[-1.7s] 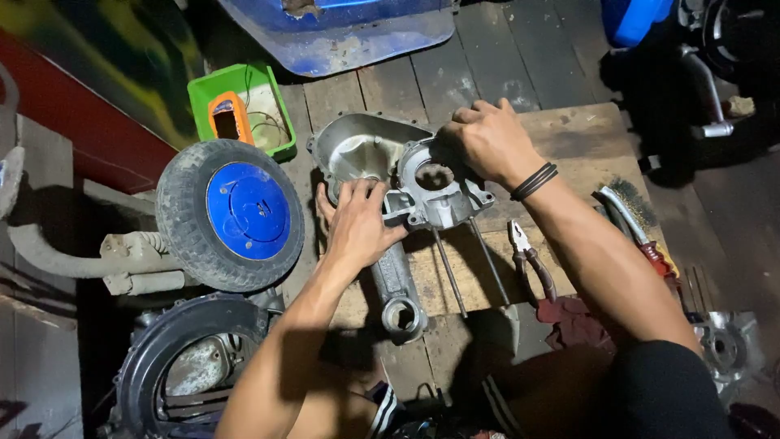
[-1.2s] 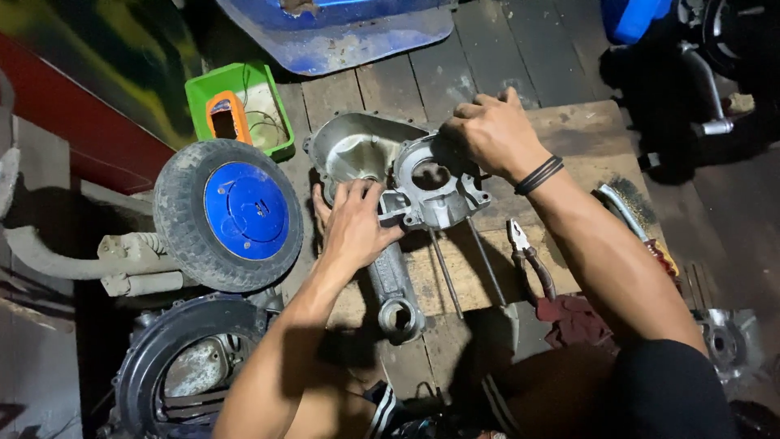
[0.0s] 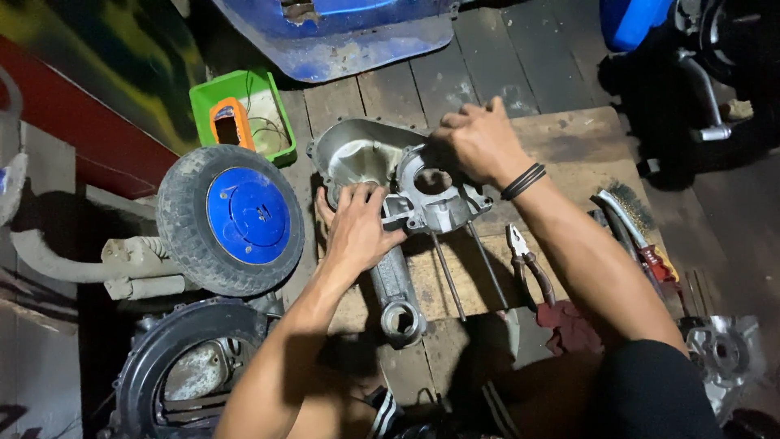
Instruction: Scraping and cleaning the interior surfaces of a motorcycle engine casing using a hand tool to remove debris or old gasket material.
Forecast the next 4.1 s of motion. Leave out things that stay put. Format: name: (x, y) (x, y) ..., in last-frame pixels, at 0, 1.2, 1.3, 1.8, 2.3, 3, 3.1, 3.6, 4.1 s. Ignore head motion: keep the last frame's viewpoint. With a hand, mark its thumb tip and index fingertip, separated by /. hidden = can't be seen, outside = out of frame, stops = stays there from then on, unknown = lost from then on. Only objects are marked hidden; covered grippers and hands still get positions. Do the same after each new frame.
small metal scraper blade: (423, 144) (410, 151) (418, 143) (406, 154) (400, 159) hidden hidden hidden hidden
right hand: (454, 141)/(449, 146) (442, 146)/(435, 152) (449, 135)/(441, 141) (432, 150)/(429, 153) (427, 158)/(426, 163) (460, 145)/(446, 139) (455, 146)/(438, 138) (449, 139)/(446, 138) (447, 143)/(444, 136)

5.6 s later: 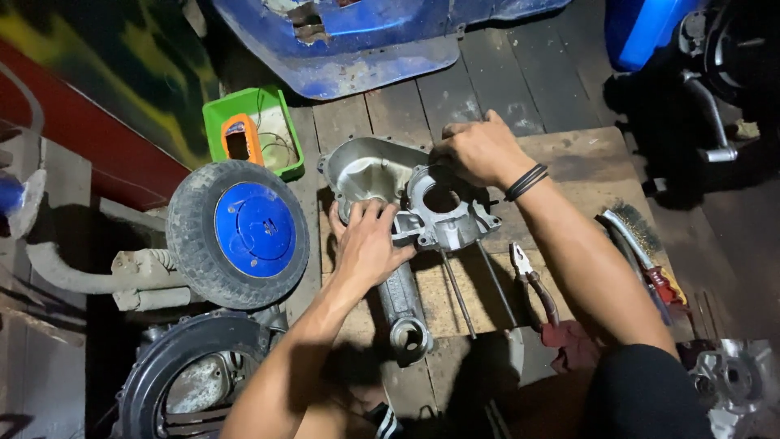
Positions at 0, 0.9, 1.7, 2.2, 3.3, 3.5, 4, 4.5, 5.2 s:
small metal scraper blade: hidden (433, 161) (424, 161) (416, 161) stops
right hand: (452, 157)/(447, 153) (448, 158)/(449, 159) (434, 158)/(435, 152) (429, 158)/(428, 153) (428, 166)/(427, 159) (427, 169)/(425, 161) (425, 164)/(427, 155) stops

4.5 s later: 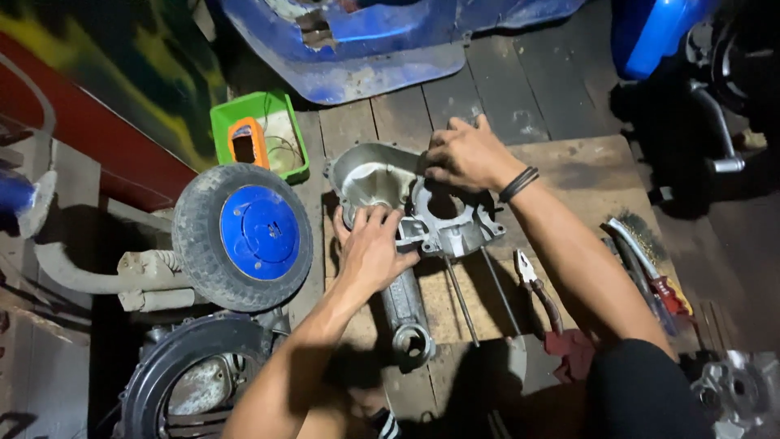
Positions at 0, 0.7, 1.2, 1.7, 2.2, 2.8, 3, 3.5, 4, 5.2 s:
small metal scraper blade: (423, 169) (419, 167) (425, 157) (421, 165) (417, 166) (418, 171) (420, 171) (420, 172) (419, 179) (444, 164)
right hand: (433, 172)/(433, 161) (428, 168)/(429, 160) (435, 160)/(435, 147) (429, 165)/(432, 159) (422, 167)/(427, 159) (423, 179)/(422, 159) (425, 177)/(424, 160) (423, 179)/(425, 162) (419, 187)/(422, 168) (458, 165)/(461, 157)

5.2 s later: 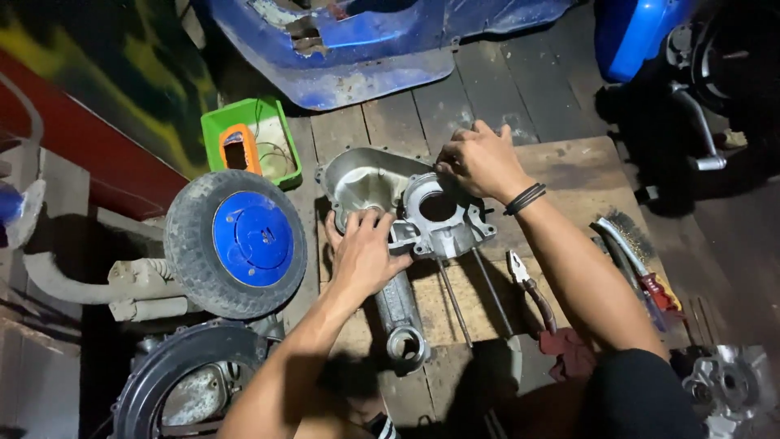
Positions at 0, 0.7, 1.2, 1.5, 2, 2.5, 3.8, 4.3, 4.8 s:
small metal scraper blade: (435, 168) (434, 169) (430, 168) (428, 170) (408, 178) (461, 165) hidden hidden (569, 220)
right hand: (449, 169)/(451, 161) (441, 169)/(451, 163) (435, 170)/(445, 163) (441, 166)/(449, 166) (413, 177)/(417, 170) (463, 165)/(467, 162) (480, 172)/(476, 171) (458, 167)/(452, 160) (565, 226)/(566, 219)

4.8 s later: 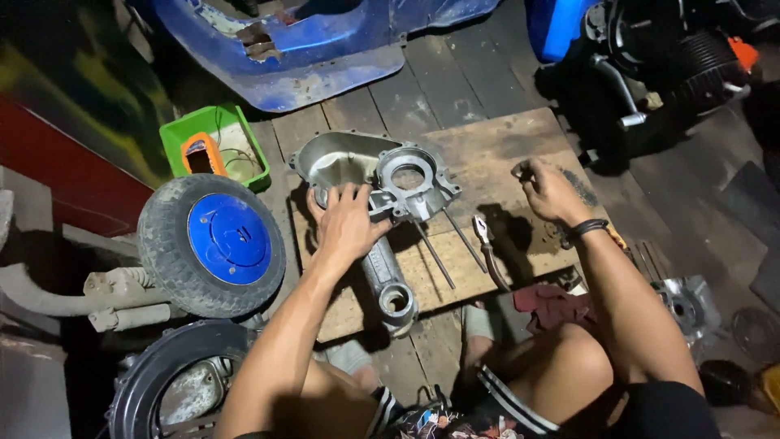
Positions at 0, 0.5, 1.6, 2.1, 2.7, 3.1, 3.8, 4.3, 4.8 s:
silver engine casing: (380, 201) (377, 206) (363, 211) (365, 212) (361, 208) (363, 208) (360, 213) stops
small metal scraper blade: (522, 176) (528, 209) (522, 211) (523, 213) (524, 212) (523, 213) stops
left hand: (385, 226)/(368, 194) (383, 233)/(365, 201) (372, 235)/(350, 201) (383, 239)/(353, 199) (364, 225)/(350, 200) (364, 224)/(351, 203) (377, 222)/(347, 204) (389, 240)/(343, 201) (389, 245)/(352, 201)
right hand: (519, 181)/(519, 175) (525, 220)/(532, 209) (523, 220)/(525, 213) (525, 222)/(525, 213) (520, 221)/(521, 212) (522, 223)/(523, 214) (522, 212)/(518, 211) stops

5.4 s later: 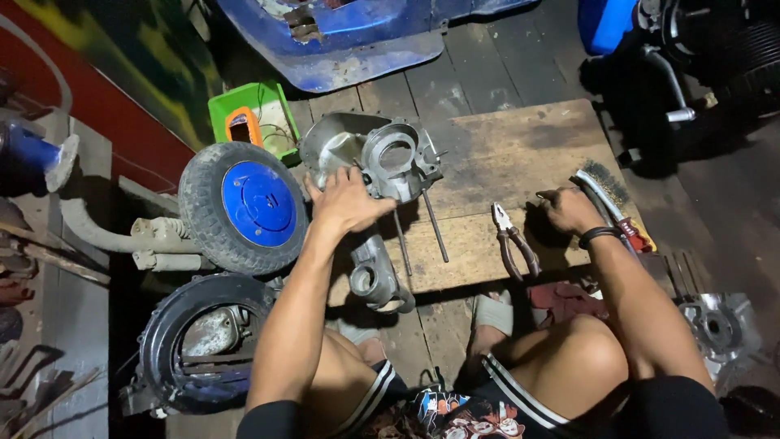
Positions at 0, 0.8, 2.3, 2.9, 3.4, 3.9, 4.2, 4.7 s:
silver engine casing: (367, 184) (392, 178) (395, 177) (394, 177) (396, 176) (402, 174) stops
small metal scraper blade: (544, 196) (547, 199) (534, 188) (537, 190) (539, 190) (534, 190) (528, 188) (501, 164)
left hand: (401, 201)/(356, 173) (407, 208)/(386, 162) (394, 179)/(387, 164) (384, 184)/(387, 166) (381, 174)/(390, 163) (395, 179)/(395, 161) (401, 180)/(398, 161) (402, 193)/(400, 162)
right hand: (543, 202)/(539, 196) (550, 205)/(545, 200) (540, 196)/(535, 189) (542, 195)/(537, 192) (543, 197)/(538, 190) (539, 199)/(536, 193) (534, 195)/(532, 189) (508, 166)/(504, 161)

